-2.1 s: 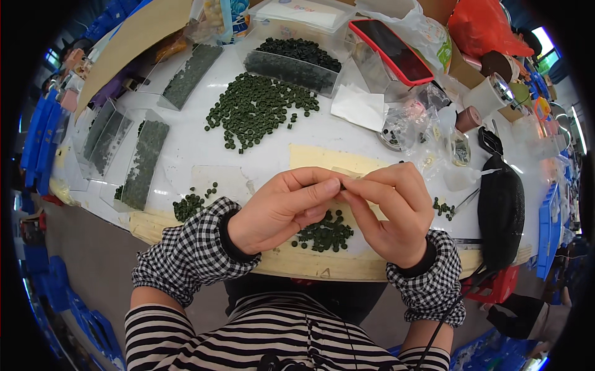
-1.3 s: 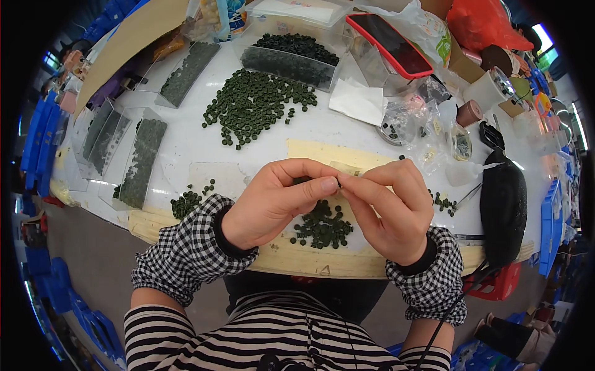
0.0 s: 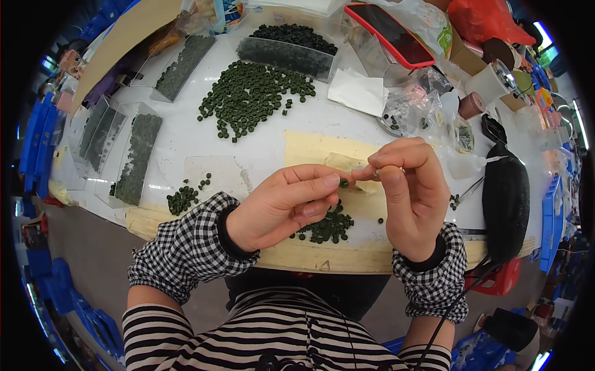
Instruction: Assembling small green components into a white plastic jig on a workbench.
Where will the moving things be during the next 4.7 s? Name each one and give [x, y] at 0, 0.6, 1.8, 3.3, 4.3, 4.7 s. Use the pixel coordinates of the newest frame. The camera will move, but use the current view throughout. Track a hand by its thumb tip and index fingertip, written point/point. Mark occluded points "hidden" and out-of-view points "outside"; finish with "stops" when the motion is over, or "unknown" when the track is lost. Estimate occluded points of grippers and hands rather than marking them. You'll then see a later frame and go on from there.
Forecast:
small round green component: [344, 183] [343, 183] [333, 162] stops
left hand: [327, 177]/[347, 182] [326, 175]/[346, 181] [324, 176]/[331, 155] stops
right hand: [381, 171]/[378, 160] [375, 175]/[375, 162] [350, 191]/[340, 161] [348, 191]/[340, 163] [348, 196]/[337, 169] [348, 194]/[335, 167]

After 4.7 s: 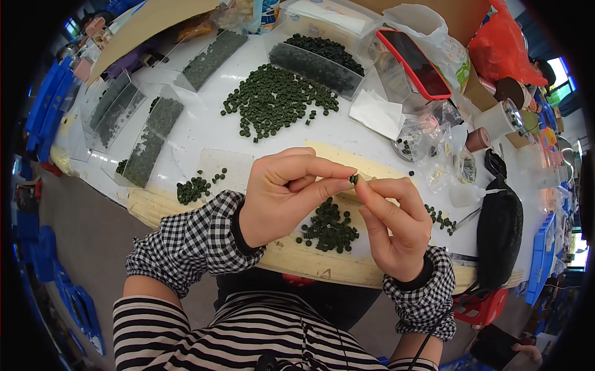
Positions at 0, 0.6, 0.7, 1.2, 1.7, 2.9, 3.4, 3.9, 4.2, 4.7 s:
thin metal needle applicator: hidden hidden hidden hidden [383, 180] [393, 197] [390, 197] [386, 197] [381, 195] [379, 193]
small round green component: [354, 178] [354, 177] [348, 160] [327, 145] [306, 132] stops
left hand: [338, 190]/[350, 172] [338, 187]/[347, 170] [336, 170]/[341, 157] [304, 131]/[318, 134] [318, 139]/[333, 144] [347, 183]/[360, 188] [346, 181]/[362, 187] stops
right hand: [361, 207]/[356, 180] [364, 204]/[361, 177] [374, 195]/[373, 169] [382, 183]/[385, 164] [393, 182]/[399, 172] [406, 196]/[408, 182] [404, 195]/[405, 181] [397, 196]/[398, 182] [389, 195]/[392, 183] [385, 192]/[388, 183]

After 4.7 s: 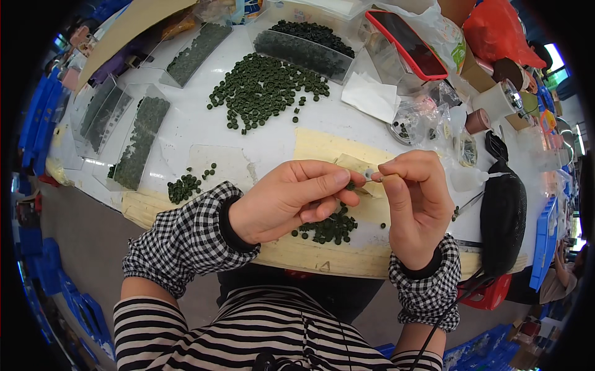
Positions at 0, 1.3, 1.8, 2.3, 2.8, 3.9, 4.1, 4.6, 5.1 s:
small round green component: [351, 185] [346, 165] stops
left hand: [337, 170]/[360, 179] [335, 175]/[342, 157] [328, 178]/[337, 163] [327, 177]/[338, 163] [327, 180]/[335, 164] [334, 178]/[342, 164] [334, 178]/[342, 164] [335, 177]/[340, 162] [331, 180]/[337, 162]
right hand: [382, 179]/[384, 169] [361, 193]/[353, 162] [360, 194]/[349, 165] [360, 194]/[348, 166] [360, 193]/[349, 163] [355, 196]/[349, 168] [355, 194]/[350, 167] [356, 191]/[352, 163] unknown

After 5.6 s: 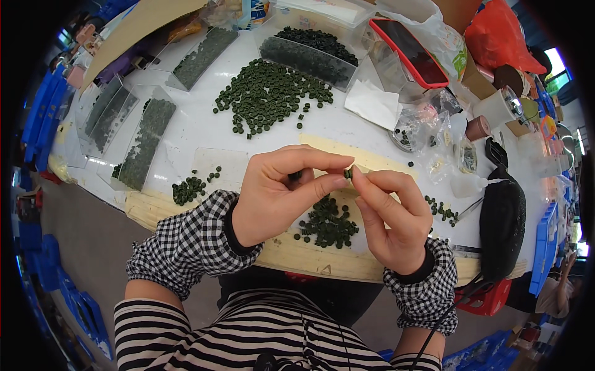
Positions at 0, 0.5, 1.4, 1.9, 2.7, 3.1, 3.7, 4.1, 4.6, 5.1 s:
thin metal needle applicator: hidden hidden hidden [378, 174] [399, 181] [399, 180] [399, 179] [378, 174] [395, 189] [386, 190]
small round green component: hidden hidden hidden hidden hidden hidden hidden hidden [346, 177] [352, 189]
left hand: [333, 188]/[342, 170] [331, 191]/[339, 176] [294, 131]/[307, 131] [315, 146]/[336, 145] [323, 157]/[344, 150] [313, 141]/[330, 139] [320, 140]/[341, 143] [326, 150]/[342, 151] [334, 172]/[353, 167] [341, 181]/[361, 182]
right hand: [360, 196]/[355, 170] [358, 195]/[355, 168] [392, 173]/[395, 148] [385, 180]/[392, 166] [410, 181]/[415, 168] unknown

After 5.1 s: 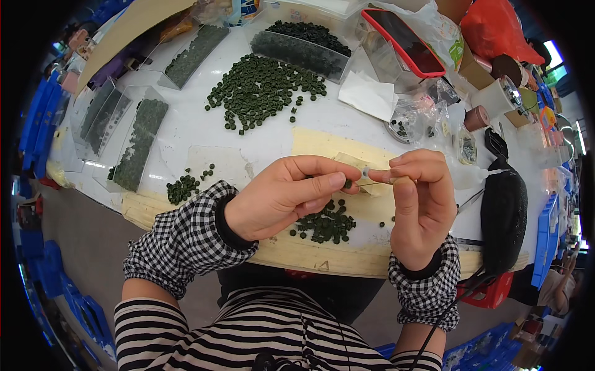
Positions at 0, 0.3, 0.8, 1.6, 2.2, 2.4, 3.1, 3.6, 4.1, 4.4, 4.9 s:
thin metal needle applicator: [382, 183] [386, 182] [376, 180] [374, 178] [368, 168] stops
small round green component: [348, 183] [347, 182] [347, 181] [349, 185] [340, 167] [336, 155] [340, 162] stops
left hand: [335, 174]/[356, 175] [332, 170]/[352, 172] [335, 175]/[356, 171] [335, 177]/[357, 177] [327, 163]/[342, 159] [329, 163]/[338, 148] [330, 180]/[338, 153] [327, 177]/[335, 156] [329, 179]/[333, 158] [329, 180]/[335, 157] [327, 179]/[339, 158]
right hand: [393, 181]/[396, 167] [401, 180]/[403, 166] [386, 180]/[390, 166] [383, 177]/[388, 165] [378, 167]/[384, 157] [379, 173]/[379, 151] [355, 192]/[348, 163] [354, 194]/[346, 166] [371, 188]/[370, 175] [357, 189]/[351, 162] [351, 196]/[343, 166]

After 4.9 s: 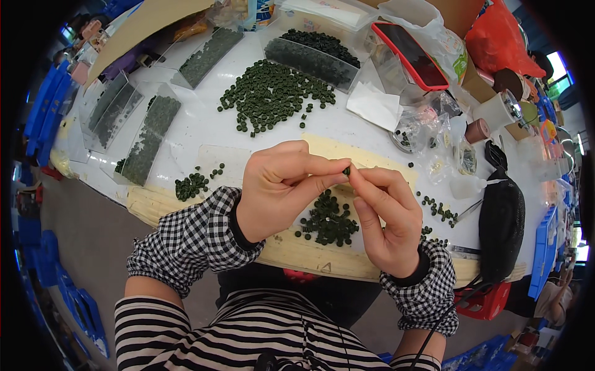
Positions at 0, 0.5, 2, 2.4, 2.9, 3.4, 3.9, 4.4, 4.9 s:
thin metal needle applicator: [372, 171] [372, 171] [372, 171] [372, 171] [372, 171] [372, 171] [373, 171] [409, 176] [401, 182]
small round green component: [347, 171] [348, 171] [349, 170] [347, 169] [328, 145] [330, 147] [315, 143] [301, 140] [287, 137]
left hand: [334, 182]/[346, 163] [334, 179]/[348, 162] [336, 183]/[346, 164] [337, 182]/[342, 163] [325, 150]/[318, 144] [325, 151]/[321, 142] [279, 107]/[288, 102] [310, 143]/[329, 144] [333, 172]/[356, 174]
right hand: [356, 200]/[350, 170] [359, 199]/[351, 171] [362, 199]/[353, 174] [374, 192]/[369, 176] [400, 174]/[399, 161] [398, 175]/[395, 162] [380, 174]/[381, 161] [425, 176]/[427, 167] [416, 180]/[417, 170]

